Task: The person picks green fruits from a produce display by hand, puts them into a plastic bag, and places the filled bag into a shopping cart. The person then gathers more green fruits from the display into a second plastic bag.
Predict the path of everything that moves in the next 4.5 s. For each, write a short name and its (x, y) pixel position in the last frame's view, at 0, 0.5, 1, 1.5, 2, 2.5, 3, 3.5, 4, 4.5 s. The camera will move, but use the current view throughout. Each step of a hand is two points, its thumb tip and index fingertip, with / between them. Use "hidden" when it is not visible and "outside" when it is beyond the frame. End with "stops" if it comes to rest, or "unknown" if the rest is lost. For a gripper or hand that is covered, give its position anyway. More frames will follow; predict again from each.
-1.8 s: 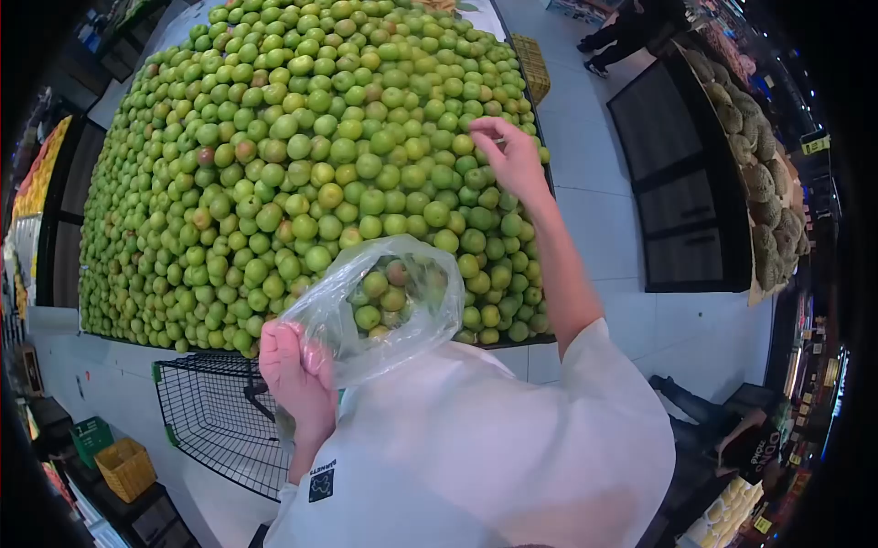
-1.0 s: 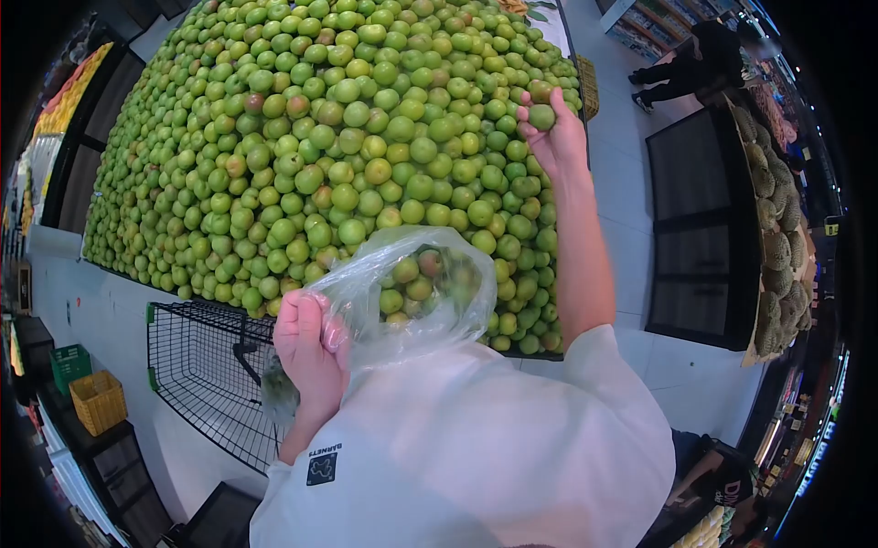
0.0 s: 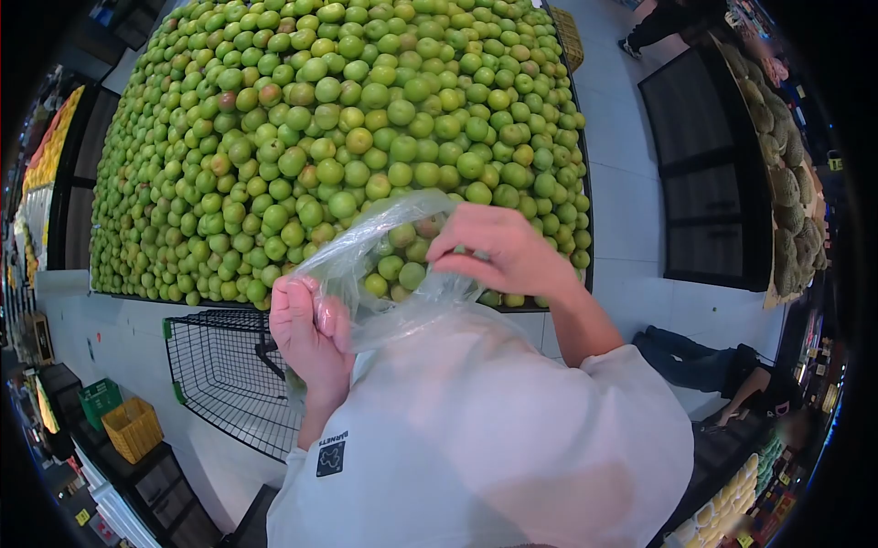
clear plastic bag of green fruits: (391, 267) (408, 264) (403, 265) (397, 268) (406, 264) (409, 263) (391, 251) (396, 267) (398, 275) (365, 298)
pair of green fruits: hidden hidden (518, 171) (516, 169) (513, 177) (542, 192) (377, 276) hidden hidden hidden
right hand: (445, 270)/(436, 252) (501, 187)/(527, 159) (507, 185)/(521, 166) (501, 182)/(521, 164) (499, 192)/(518, 165) (566, 175)/(537, 149) (389, 287)/(360, 276) (460, 245)/(451, 230) (468, 178)/(469, 149) (483, 147)/(475, 109)

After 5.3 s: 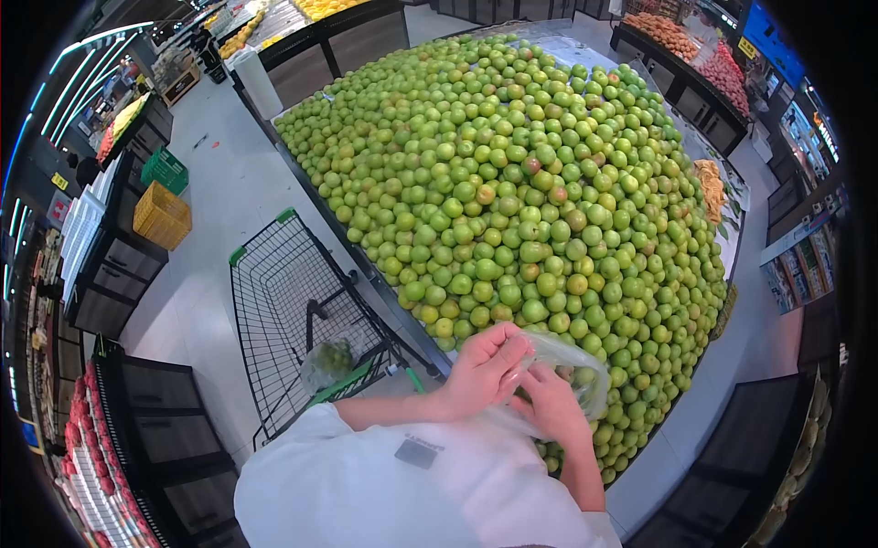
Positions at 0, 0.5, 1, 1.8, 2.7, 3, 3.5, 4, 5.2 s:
pair of green fruits: hidden hidden (615, 381) (654, 401) (535, 382) hidden hidden hidden hidden
small handful of green fruits: hidden hidden hidden hidden hidden hidden (614, 292) (623, 301) (520, 386)
left hand: (522, 339)/(527, 354) (515, 335)/(519, 352) (512, 339)/(517, 355) (508, 340)/(511, 355) (505, 335)/(509, 352) (506, 336)/(511, 353) (505, 340)/(509, 355) (509, 339)/(512, 357) (514, 351)/(517, 368)
right hand: (511, 404)/(514, 375) (572, 415)/(577, 389) (591, 390)/(612, 366) (671, 399)/(670, 374) (538, 395)/(541, 365) (661, 351)/(661, 331) (603, 298)/(620, 281) (616, 296)/(626, 284) (496, 399)/(512, 379)

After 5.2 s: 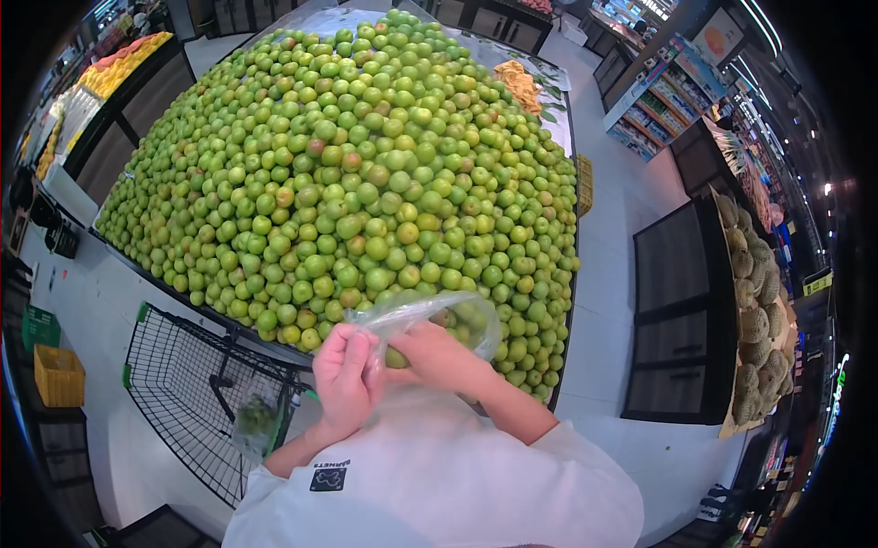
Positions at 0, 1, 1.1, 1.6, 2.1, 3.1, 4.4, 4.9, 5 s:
clear plastic bag of green fruits: (428, 329) (410, 335) (411, 335) (423, 341) (424, 342) (444, 342) (443, 350) (421, 353) (413, 353)
small handful of green fruits: hidden (429, 201) (429, 201) (437, 202) (517, 354) hidden hidden hidden hidden
small handful of green fruits: hidden hidden hidden hidden hidden (543, 225) (429, 365) (392, 367) hidden
left hand: (357, 332)/(371, 346) (335, 326)/(352, 336) (334, 324)/(349, 335) (341, 329)/(358, 339) (344, 329)/(357, 340) (354, 335)/(368, 348) (358, 355)/(376, 362) (345, 364)/(363, 369) (341, 364)/(360, 370)
right hand: (382, 380)/(387, 353) (431, 213)/(434, 183) (420, 216)/(423, 184) (423, 210)/(438, 188) (517, 364)/(493, 343) (533, 229)/(544, 210) (425, 387)/(418, 362) (400, 367)/(390, 350) (426, 377)/(421, 361)

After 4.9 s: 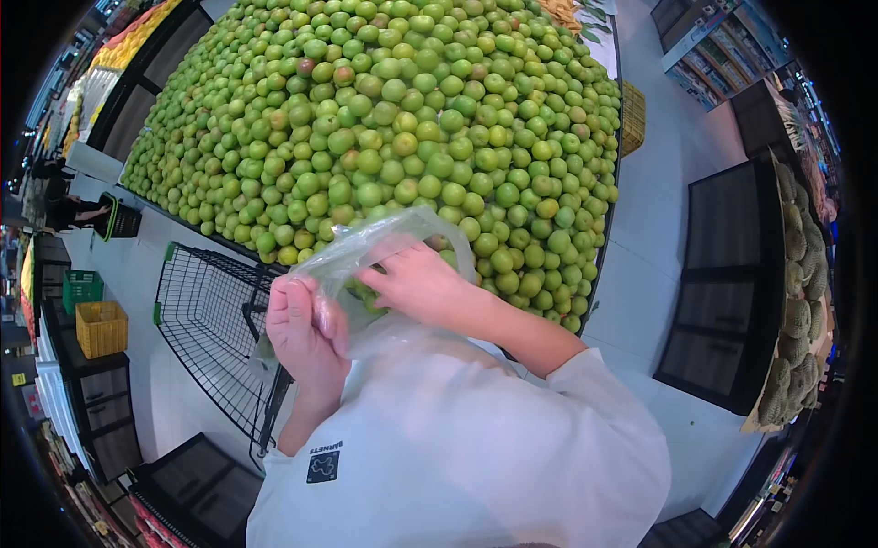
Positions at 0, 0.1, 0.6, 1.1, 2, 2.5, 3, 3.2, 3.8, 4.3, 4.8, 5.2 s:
clear plastic bag of green fruits: (377, 274) (367, 273) (383, 274) (380, 272) (376, 269) (379, 270) (392, 268) (388, 267) (390, 272) (384, 274) (392, 269) (405, 277)
small handful of green fruits: hidden hidden (383, 71) (380, 73) (397, 284) (359, 292) hidden hidden hidden hidden hidden hidden
small handful of green fruits: hidden hidden hidden hidden hidden hidden hidden (499, 69) (494, 65) (516, 76) (416, 289) hidden
right hand: (378, 291)/(366, 271) (392, 304)/(387, 285) (378, 89)/(389, 54) (383, 86)/(380, 57) (389, 312)/(370, 281) (376, 297)/(345, 278) (483, 91)/(485, 77) (486, 88)/(508, 56) (483, 87)/(500, 56) (499, 66)/(522, 60) (405, 319)/(396, 278) (413, 268)/(402, 247)

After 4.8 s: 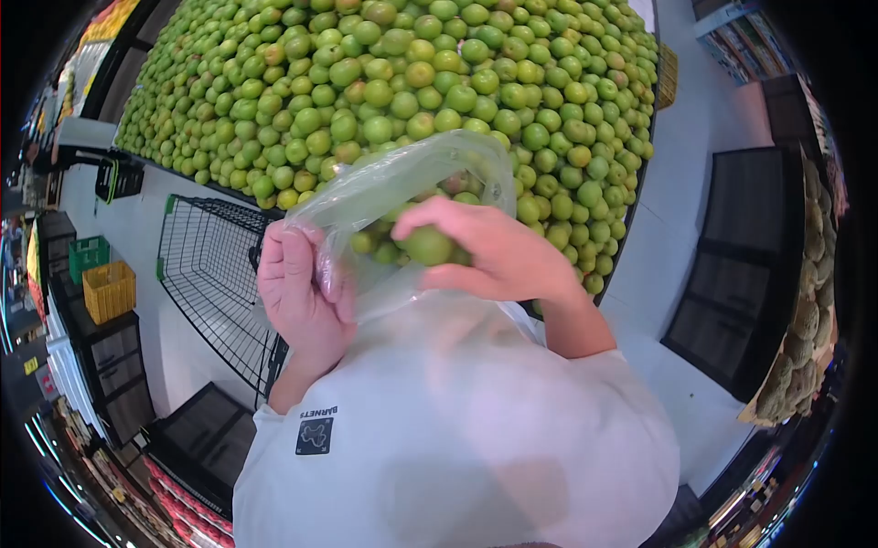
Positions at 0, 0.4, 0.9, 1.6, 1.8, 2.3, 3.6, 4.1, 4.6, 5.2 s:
clear plastic bag of green fruits: (402, 219) (413, 229) (437, 220) (431, 225) (429, 227) (399, 229) (403, 222) (402, 223) (392, 221) (413, 232)
pair of green fruits: hidden hidden hidden (582, 122) (588, 146) hidden hidden hidden hidden hidden
pair of green fruits: hidden hidden hidden hidden hidden hidden (359, 32) (360, 35) (441, 23) (409, 206)
left hand: (287, 231)/(315, 239) (286, 225)/(319, 236) (298, 212)/(330, 223) (294, 223)/(324, 234) (294, 222)/(324, 231) (290, 225)/(321, 234) (286, 225)/(314, 235) (284, 227)/(314, 236) (276, 223)/(306, 233) (295, 219)/(328, 228)
right hand: (417, 280)/(407, 230) (427, 214)/(415, 190) (546, 193)/(545, 178) (587, 119)/(586, 110) (620, 126)/(581, 108) (410, 223)/(391, 197) (363, 46)/(362, 16) (377, 36)/(353, 16) outside (411, 226)/(412, 191)

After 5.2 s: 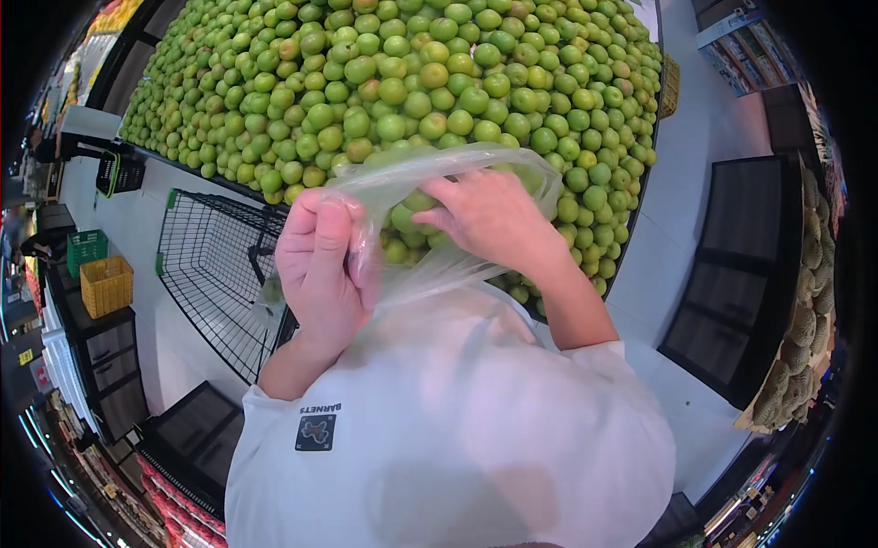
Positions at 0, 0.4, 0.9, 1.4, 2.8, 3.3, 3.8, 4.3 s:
clear plastic bag of green fruits: (432, 223) (453, 222) (503, 248) (459, 219) (464, 199) (464, 191) stops
left hand: (318, 204)/(350, 215) (340, 179)/(392, 191) (452, 226)/(513, 226) (333, 175)/(377, 181) (409, 212)/(450, 143) (449, 142)/(456, 103) (463, 6)/outside (463, 29)/(473, 3)
right hand: (425, 221)/(426, 187) (463, 220)/(450, 175) (489, 264)/(472, 217) (507, 231)/(481, 171) (529, 208)/(515, 141) (511, 93)/(510, 75) (485, 9)/outside (480, 33)/(486, 8)

